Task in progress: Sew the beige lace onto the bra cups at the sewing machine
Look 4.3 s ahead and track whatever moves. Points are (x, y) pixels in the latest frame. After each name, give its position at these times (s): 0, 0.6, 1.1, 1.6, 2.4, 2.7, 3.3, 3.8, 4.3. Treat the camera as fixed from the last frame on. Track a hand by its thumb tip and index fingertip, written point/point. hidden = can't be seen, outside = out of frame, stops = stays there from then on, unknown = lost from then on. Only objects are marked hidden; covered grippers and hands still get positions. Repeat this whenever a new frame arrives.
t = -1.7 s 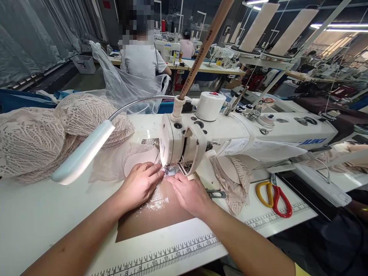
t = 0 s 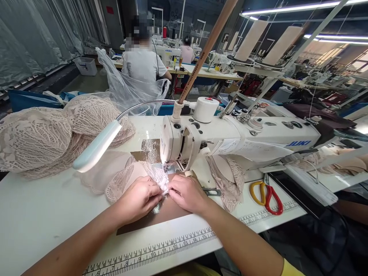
beige lace bra cup: (137, 182) (138, 183) (137, 182) (139, 182) (139, 183) (139, 182) (139, 181) (137, 177) (136, 173)
left hand: (162, 194)/(157, 202) (162, 201)/(159, 208) (161, 194)/(167, 190) (165, 189)/(163, 191) (162, 183)/(160, 190) (167, 190)/(166, 190) (165, 195)/(166, 197) (165, 190)/(169, 180) (163, 188)/(168, 178)
right hand: (171, 189)/(171, 193) (169, 193)/(163, 193) (170, 198)/(175, 202) (177, 188)/(171, 189) (176, 191)/(172, 193) (174, 189)/(171, 191) (169, 195)/(170, 196) (170, 193)/(172, 197) (171, 189)/(168, 190)

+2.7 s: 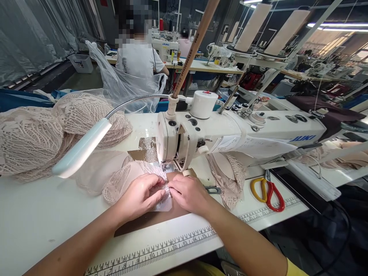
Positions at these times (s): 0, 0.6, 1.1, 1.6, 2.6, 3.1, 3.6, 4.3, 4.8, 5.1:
beige lace bra cup: (136, 182) (135, 182) (133, 178) (132, 174) (131, 168) (127, 169) (134, 197) (144, 219) (142, 237) (143, 238)
small black thread snips: (212, 189) (212, 189) (212, 189) (212, 189) (212, 189) (212, 189) (197, 191) (186, 192) (160, 193) (163, 195)
left hand: (165, 190)/(164, 190) (163, 195)/(164, 197) (163, 189)/(167, 179) (161, 188)/(166, 177) (152, 179)/(162, 174) (153, 178)/(158, 167) (143, 213)/(151, 218) (148, 188)/(145, 188) unknown
right hand: (172, 188)/(170, 191) (168, 195)/(168, 196) (168, 192)/(170, 196) (170, 189)/(167, 189) (173, 186)/(164, 180) (171, 184)/(163, 177) (211, 196)/(200, 195) (185, 196)/(173, 188) (160, 198)/(156, 193) (159, 201)/(155, 197)

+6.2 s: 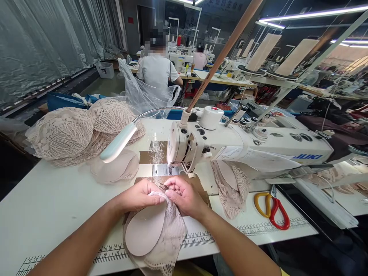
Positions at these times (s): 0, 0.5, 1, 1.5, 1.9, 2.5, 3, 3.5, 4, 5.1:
beige lace bra cup: (154, 229) (157, 232) (162, 227) (160, 223) (190, 231) (192, 237) stops
beige lace bra cup: (115, 167) (115, 167) (115, 167) (124, 194) (134, 202) (143, 217) (145, 216) (148, 221) (148, 220) (146, 230)
small black thread snips: (166, 187) (175, 189) (175, 190) (157, 227) (180, 207) (172, 190) (175, 188) (176, 186) (173, 190) (169, 183)
left hand: (167, 200)/(151, 205) (154, 198)/(161, 184) (143, 174)/(138, 179) (135, 170)/(134, 163) (150, 179)/(155, 175) (155, 182)/(150, 187) (151, 192)/(150, 193) (164, 195)/(161, 198) (165, 191)/(161, 198) (165, 197)/(151, 201)
right hand: (164, 195)/(162, 187) (166, 195)/(166, 188) (170, 193)/(171, 196) (165, 219)/(153, 222) (169, 214)/(186, 215) (165, 195)/(168, 201) (165, 191)/(170, 197) (169, 188)/(163, 185) (168, 193)/(163, 189) (172, 187)/(171, 187)

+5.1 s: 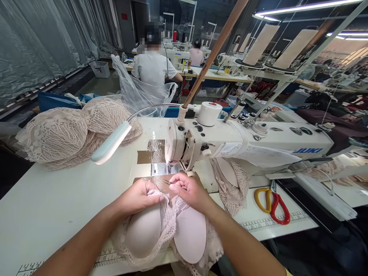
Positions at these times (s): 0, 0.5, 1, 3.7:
beige lace bra cup: (193, 238) (192, 232) (71, 171) hidden
beige lace bra cup: (145, 232) (142, 238) (50, 164) hidden
small black thread snips: (168, 182) (198, 201) (111, 164) (270, 204)
left hand: (165, 197)/(150, 202) (137, 212)/(136, 214) (27, 156)/(36, 149) (168, 267)/(173, 247)
right hand: (171, 187)/(170, 186) (194, 204)/(200, 210) (111, 168)/(96, 160) (263, 206)/(262, 210)

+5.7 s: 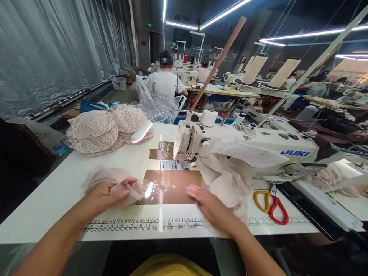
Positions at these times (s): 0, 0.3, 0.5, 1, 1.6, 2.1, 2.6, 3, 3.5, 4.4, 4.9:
small black thread snips: hidden hidden hidden (145, 203) (166, 202) (194, 190) (209, 191) stops
beige lace bra cup: (118, 192) (130, 199) (138, 204) (135, 210) (148, 231) (130, 229) (108, 205) (91, 187) stops
beige lace bra cup: (102, 179) (122, 181) (135, 182) (151, 188) (151, 188) (151, 188) (151, 188) (145, 182) (148, 230) (183, 238) (178, 238)
right hand: (202, 204)/(186, 194) (199, 203)/(186, 188) (166, 205)/(157, 209) (147, 206)/(152, 216) (164, 195)/(164, 206) (191, 191)/(187, 185) (173, 204)/(169, 189) (138, 204)/(139, 184) (177, 252)/(171, 236) (180, 236)/(185, 239) (178, 230)/(176, 204)

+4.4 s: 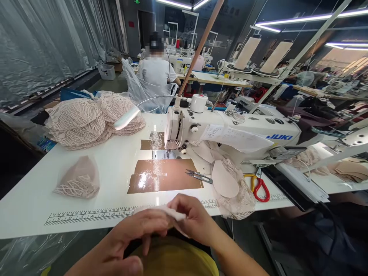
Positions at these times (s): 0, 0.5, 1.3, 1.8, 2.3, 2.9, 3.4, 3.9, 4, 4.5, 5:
beige lace bra cup: (167, 216) (164, 218) (159, 197) (152, 213) (154, 208) (159, 207) (163, 206) (127, 174) (132, 162) (151, 165) (154, 163)
left hand: (144, 246)/(163, 221) (154, 209)/(147, 225) (159, 212)/(163, 195) (146, 221)/(150, 185) (154, 212)/(159, 203) (156, 203)/(156, 213) (161, 204)/(159, 208) (131, 161)/(127, 169) (141, 158)/(135, 166) (170, 175)/(164, 185) (165, 163)/(170, 161)
right hand: (169, 217)/(174, 220) (167, 212)/(167, 190) (170, 194)/(172, 204) (160, 214)/(161, 211) (160, 202)/(164, 208) (165, 196)/(164, 199) (162, 199)/(167, 204) (181, 175)/(179, 176) (183, 172)/(181, 173) (173, 174)/(169, 176) (177, 167)/(167, 162)

